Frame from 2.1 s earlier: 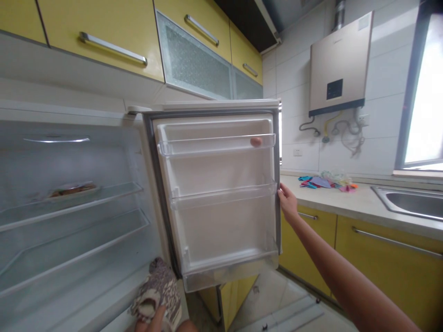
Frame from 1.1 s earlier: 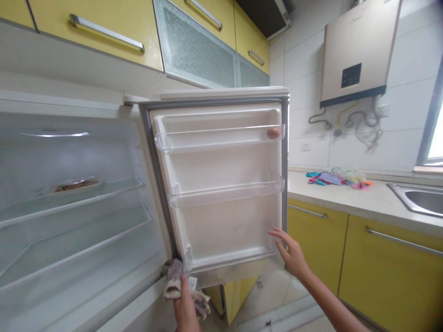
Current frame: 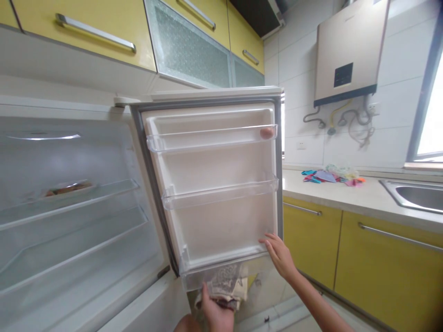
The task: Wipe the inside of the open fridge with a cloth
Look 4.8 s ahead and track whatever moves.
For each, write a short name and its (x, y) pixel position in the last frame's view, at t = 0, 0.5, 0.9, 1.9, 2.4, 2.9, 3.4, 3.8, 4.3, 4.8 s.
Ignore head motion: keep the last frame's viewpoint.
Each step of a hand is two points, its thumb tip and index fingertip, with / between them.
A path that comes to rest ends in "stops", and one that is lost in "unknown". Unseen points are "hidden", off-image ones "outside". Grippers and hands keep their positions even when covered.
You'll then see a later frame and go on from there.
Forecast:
brown and cream patterned cloth: (208, 288) (196, 291) (254, 280) (190, 298) (186, 273) (271, 269) (275, 265) (213, 264) (233, 261) (252, 259)
right hand: (266, 242)/(258, 242) (268, 242)/(259, 241) (269, 241)/(261, 235) (273, 249)/(266, 245) (285, 253)/(276, 250) (287, 249)/(277, 254) (281, 241)/(273, 246) (279, 243)/(278, 254) (279, 249)/(271, 247) (279, 257)/(278, 263)

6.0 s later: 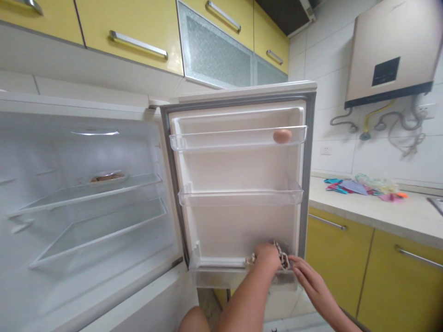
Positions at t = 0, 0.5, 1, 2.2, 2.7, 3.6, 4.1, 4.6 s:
brown and cream patterned cloth: (277, 258) (232, 259) (218, 254) (207, 220) (253, 220) (215, 221) (220, 246) hidden
left hand: (282, 267)/(276, 258) (230, 262)/(226, 257) (226, 251)/(224, 251) (223, 217)/(212, 206) (263, 234)/(271, 220) (211, 236)/(221, 215) (219, 257)/(224, 252) unknown
right hand: (294, 271)/(290, 275) (294, 269)/(290, 271) (294, 268)/(289, 270) (294, 272)/(287, 263) (293, 272)/(286, 263) (293, 272)/(287, 263) (293, 270)/(287, 261) (293, 268)/(286, 259)

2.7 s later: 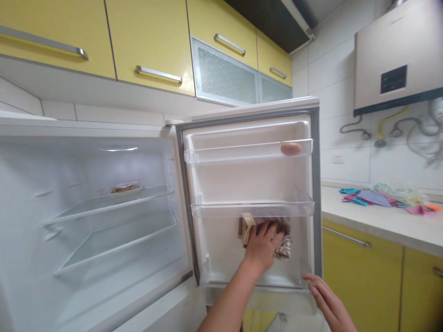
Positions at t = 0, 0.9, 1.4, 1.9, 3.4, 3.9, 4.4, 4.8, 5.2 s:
brown and cream patterned cloth: (265, 233) (226, 233) (231, 260) hidden (271, 261) (224, 257) (234, 266) (239, 256) (283, 267)
left hand: (276, 249)/(284, 233) (222, 249)/(232, 227) (231, 272)/(235, 267) unknown
right hand: (312, 294)/(304, 283) (312, 294)/(305, 283) (312, 292)/(304, 280) (311, 290)/(303, 278) (311, 293)/(304, 283) (312, 294)/(304, 282) (312, 292)/(303, 284) (290, 291)/(289, 270) unknown

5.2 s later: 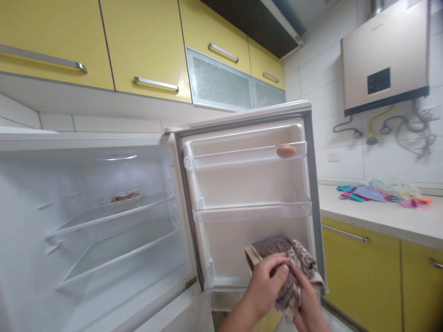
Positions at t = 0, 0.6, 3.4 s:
brown and cream patterned cloth: (285, 267) (313, 218) hidden
left hand: (284, 265)/(290, 262) (195, 235)/(188, 212) (199, 225)/(200, 209)

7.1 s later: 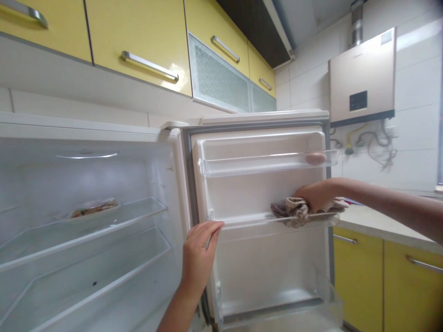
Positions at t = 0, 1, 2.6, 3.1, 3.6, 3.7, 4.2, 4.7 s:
brown and cream patterned cloth: hidden (233, 222) (217, 197) (272, 191) (292, 186) (286, 186) (226, 197) (241, 214)
left hand: (219, 230)/(224, 225) (215, 232)/(215, 218) (216, 229)/(220, 226) stops

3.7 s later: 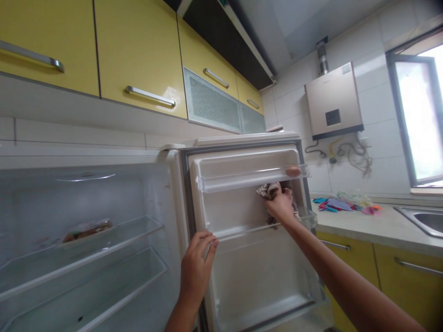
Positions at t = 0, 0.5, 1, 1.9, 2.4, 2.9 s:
brown and cream patterned cloth: (276, 197) (222, 211) (236, 227) (254, 215) (221, 222) (235, 216)
right hand: (268, 198)/(276, 184) (229, 217)/(217, 198) (245, 230)/(236, 228) (258, 217)/(253, 215) (217, 220)/(215, 220) (242, 201)/(231, 204)

